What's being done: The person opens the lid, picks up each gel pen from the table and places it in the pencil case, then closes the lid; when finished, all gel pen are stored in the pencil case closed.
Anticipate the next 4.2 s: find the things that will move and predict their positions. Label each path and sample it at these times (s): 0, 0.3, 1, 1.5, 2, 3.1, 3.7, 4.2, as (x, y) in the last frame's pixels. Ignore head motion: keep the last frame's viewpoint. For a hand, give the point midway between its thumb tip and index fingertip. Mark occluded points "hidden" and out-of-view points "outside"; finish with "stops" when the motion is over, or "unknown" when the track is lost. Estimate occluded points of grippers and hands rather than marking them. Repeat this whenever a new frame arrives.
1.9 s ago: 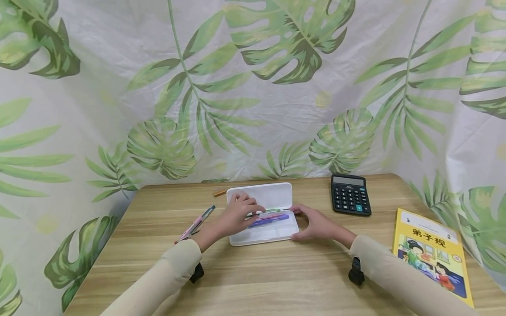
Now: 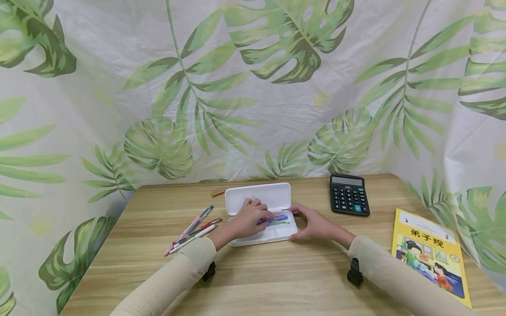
left hand: (262, 219) (261, 219) (251, 217) (231, 216) (208, 215) (183, 224) (181, 225) (178, 226)

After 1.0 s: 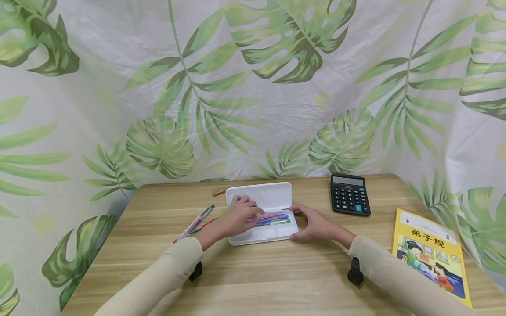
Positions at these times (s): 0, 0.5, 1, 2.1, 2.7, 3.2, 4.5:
left hand: (252, 217) (232, 215) (209, 214) (185, 223) (182, 224) (179, 225) (181, 219)

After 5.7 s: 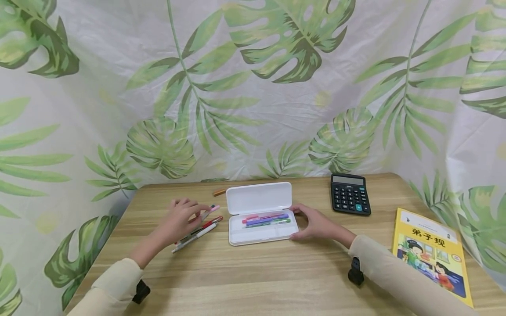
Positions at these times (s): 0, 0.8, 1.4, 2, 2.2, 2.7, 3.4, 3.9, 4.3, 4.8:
pink gel pen: (201, 216) (221, 215) (238, 217) (254, 215) (257, 215) (261, 215) stops
left hand: (198, 213) (219, 213) (233, 216) (248, 216) (252, 215) (257, 215) (260, 215) (260, 215) (259, 215) (253, 216)

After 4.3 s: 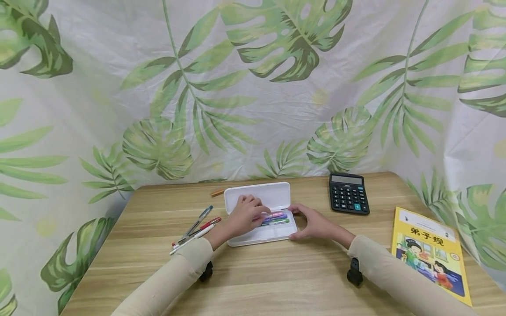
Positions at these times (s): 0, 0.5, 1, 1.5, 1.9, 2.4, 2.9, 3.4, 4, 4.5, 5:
left hand: (258, 215) (251, 217) (222, 215) (198, 217) (193, 225) (194, 226) (194, 227) (196, 226) stops

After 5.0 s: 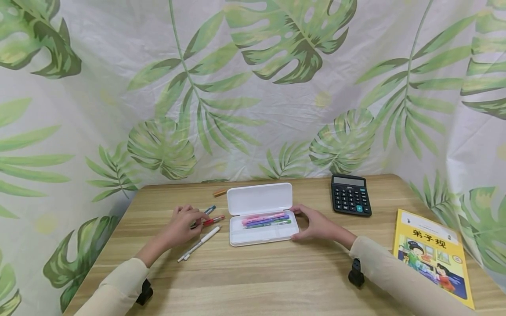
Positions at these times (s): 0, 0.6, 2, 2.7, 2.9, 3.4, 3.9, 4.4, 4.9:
red gel pen: (201, 226) (200, 221) (237, 219) (251, 220) (254, 220) (258, 221) stops
left hand: (197, 222) (195, 218) (232, 217) (246, 218) (249, 218) (253, 218) (255, 219) stops

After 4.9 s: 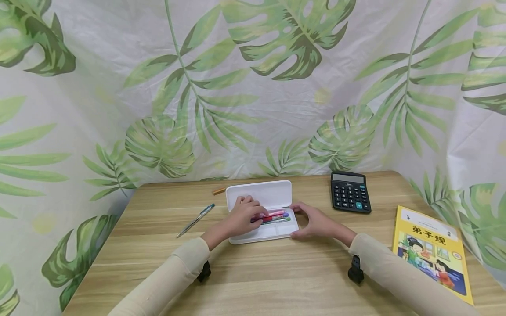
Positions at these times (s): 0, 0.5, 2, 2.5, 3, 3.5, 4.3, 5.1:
white gel pen: (197, 243) (197, 243) (197, 243) (198, 242) (200, 237) (201, 236) (203, 230) (221, 223)
left hand: (256, 218) (254, 217) (201, 228) (201, 232) (204, 232) (205, 230) (206, 223) (224, 218)

